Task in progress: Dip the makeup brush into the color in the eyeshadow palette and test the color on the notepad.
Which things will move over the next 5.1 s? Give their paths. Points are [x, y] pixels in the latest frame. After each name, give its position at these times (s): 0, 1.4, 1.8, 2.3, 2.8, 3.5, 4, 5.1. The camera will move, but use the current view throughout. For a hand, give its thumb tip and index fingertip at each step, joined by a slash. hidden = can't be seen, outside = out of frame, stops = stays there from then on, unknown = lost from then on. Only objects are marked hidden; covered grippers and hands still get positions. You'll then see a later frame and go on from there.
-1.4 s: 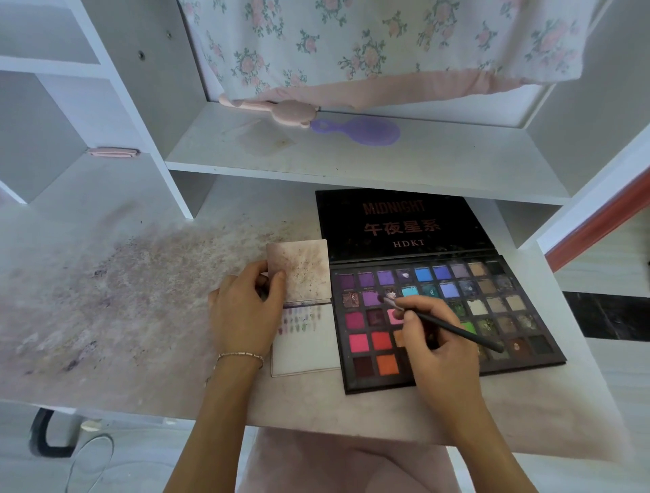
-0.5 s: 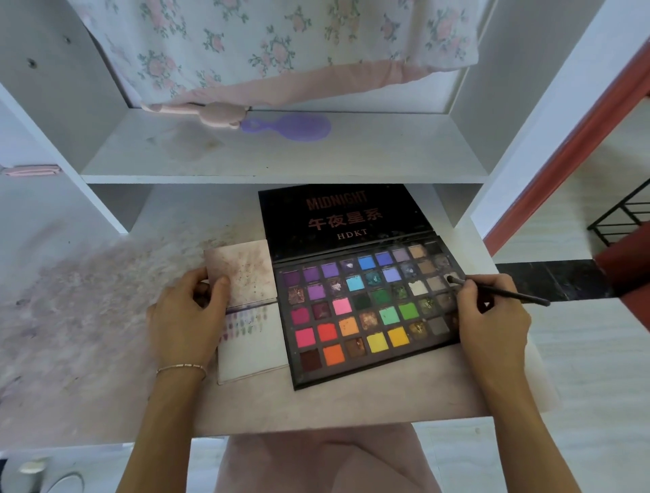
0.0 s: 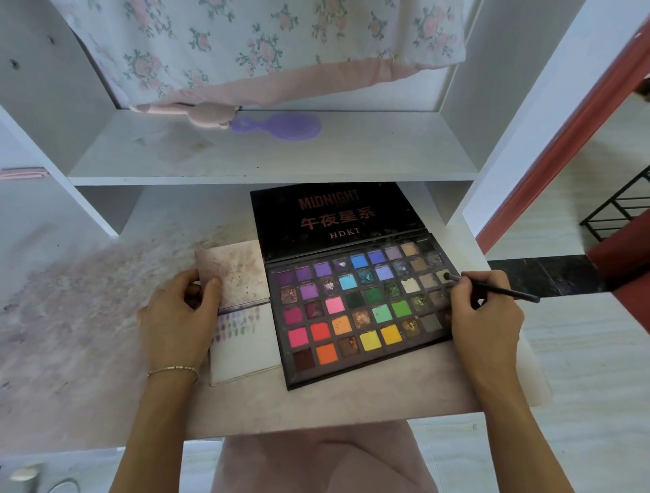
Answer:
black makeup brush: [492, 288] [301, 320] [295, 331] [294, 341] [294, 336] [299, 338] [360, 319] [347, 320]
left hand: [215, 276]/[210, 272] [214, 276]/[212, 276] [213, 276]/[213, 276] [213, 275]/[213, 275] [212, 274]/[212, 275] [211, 274]/[213, 275] [211, 274]/[210, 272] [205, 294]/[206, 292]
right hand: [460, 276]/[461, 275] [266, 319]/[270, 329] [262, 327]/[266, 333] [261, 334]/[268, 340] [264, 331]/[268, 338] [263, 333]/[269, 341] [320, 304]/[315, 309] [311, 319]/[311, 327]

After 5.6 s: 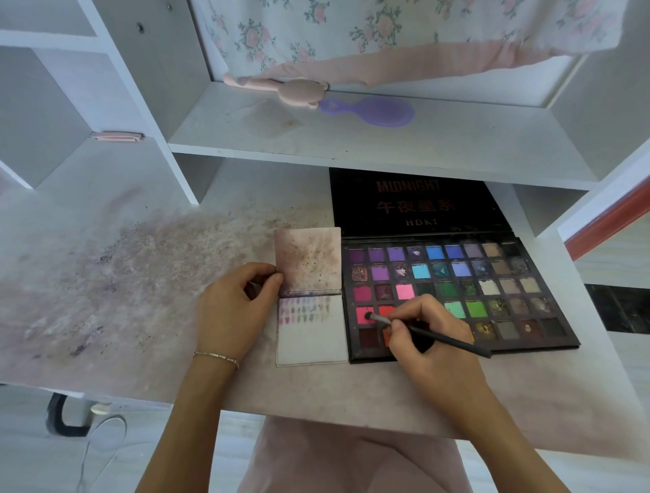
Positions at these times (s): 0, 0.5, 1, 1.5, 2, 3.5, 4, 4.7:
black makeup brush: [428, 334] [420, 339] [338, 323] [333, 327] [332, 328] [376, 315] [460, 304] [452, 306]
right hand: [386, 322]/[391, 332] [378, 327]/[376, 330] [307, 323]/[305, 324] [304, 329]/[302, 332] [304, 330]/[302, 332] [346, 309]/[332, 301] [428, 302]/[413, 307] [417, 305]/[408, 310]

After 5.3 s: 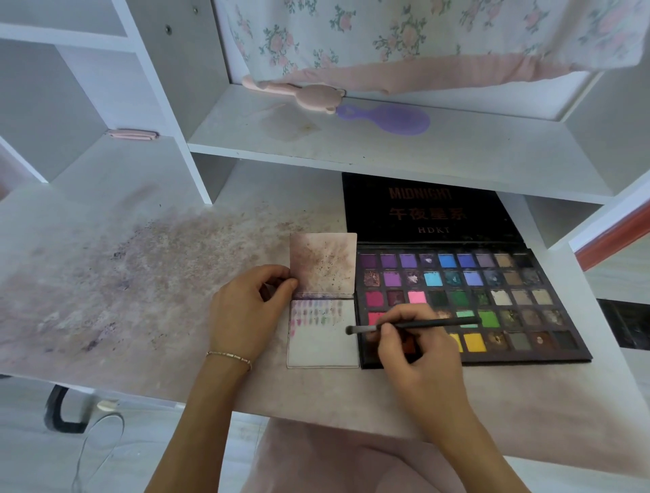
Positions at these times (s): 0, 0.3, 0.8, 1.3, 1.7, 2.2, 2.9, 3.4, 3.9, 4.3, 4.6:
black makeup brush: [412, 324] [355, 327] [353, 329] [352, 331] [352, 329] [352, 330] [415, 331] [510, 323] [492, 324] [495, 324] [498, 325]
right hand: [378, 326]/[374, 327] [327, 330]/[323, 331] [322, 332]/[320, 337] [322, 334]/[320, 336] [323, 333]/[321, 336] [323, 333]/[321, 336] [383, 323]/[368, 320] [465, 317]/[463, 315] [444, 323]/[444, 325] [445, 318]/[447, 323] [448, 317]/[447, 322]

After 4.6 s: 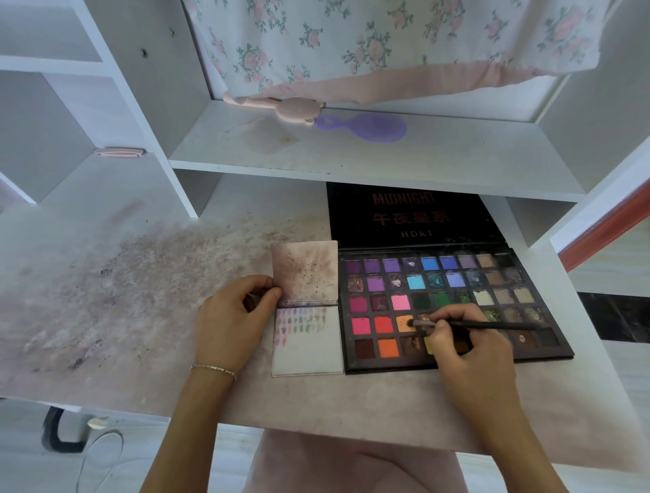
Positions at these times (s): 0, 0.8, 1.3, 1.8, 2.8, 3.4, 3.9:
black makeup brush: [476, 325] [348, 329] [337, 333] [336, 336] [337, 336] [444, 329] [502, 327]
right hand: [429, 320]/[427, 325] [316, 335]/[316, 335] [308, 339]/[305, 335] [307, 341]/[304, 340] [308, 340]/[305, 338] [404, 321]/[394, 310] [452, 321]/[450, 320]

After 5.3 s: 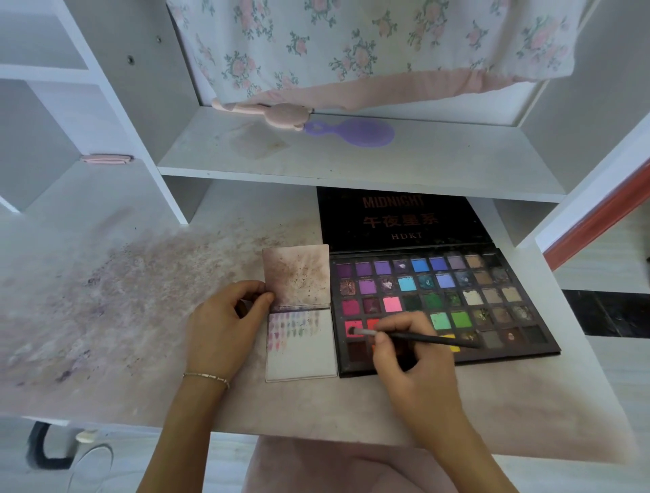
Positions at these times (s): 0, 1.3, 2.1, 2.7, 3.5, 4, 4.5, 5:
black makeup brush: [414, 336] [340, 344] [339, 344] [346, 342] [516, 316] [510, 316] [510, 316] [488, 319]
right hand: [372, 336]/[373, 334] [310, 347]/[304, 343] [307, 347]/[303, 343] [313, 345]/[304, 346] [474, 308]/[466, 306] [466, 314]/[465, 318] [464, 313]/[464, 319] [446, 319]/[443, 313]

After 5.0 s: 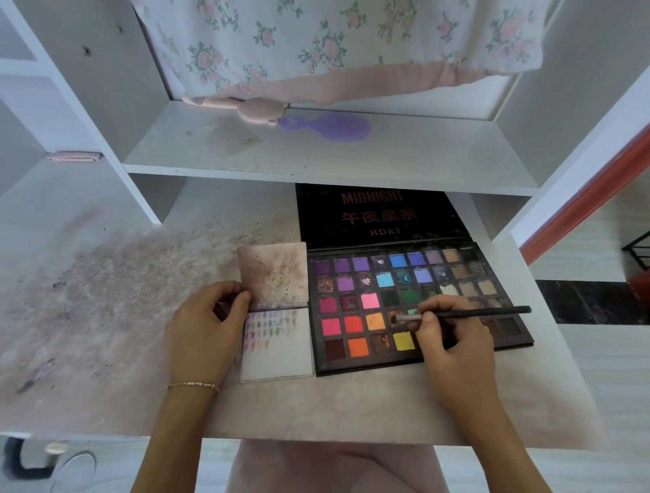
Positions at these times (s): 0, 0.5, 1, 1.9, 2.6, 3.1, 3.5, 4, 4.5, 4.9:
black makeup brush: [461, 313] [337, 337] [324, 336] [324, 337] [324, 336] [346, 332] [435, 321] [508, 312] [495, 310] [493, 309]
right hand: [421, 315]/[417, 309] [304, 340]/[300, 342] [293, 340]/[289, 339] [293, 340]/[291, 341] [294, 340]/[292, 340] [312, 326]/[298, 323] [394, 309]/[391, 304] [471, 309]/[458, 306] [459, 307]/[449, 309] [457, 307]/[450, 310]

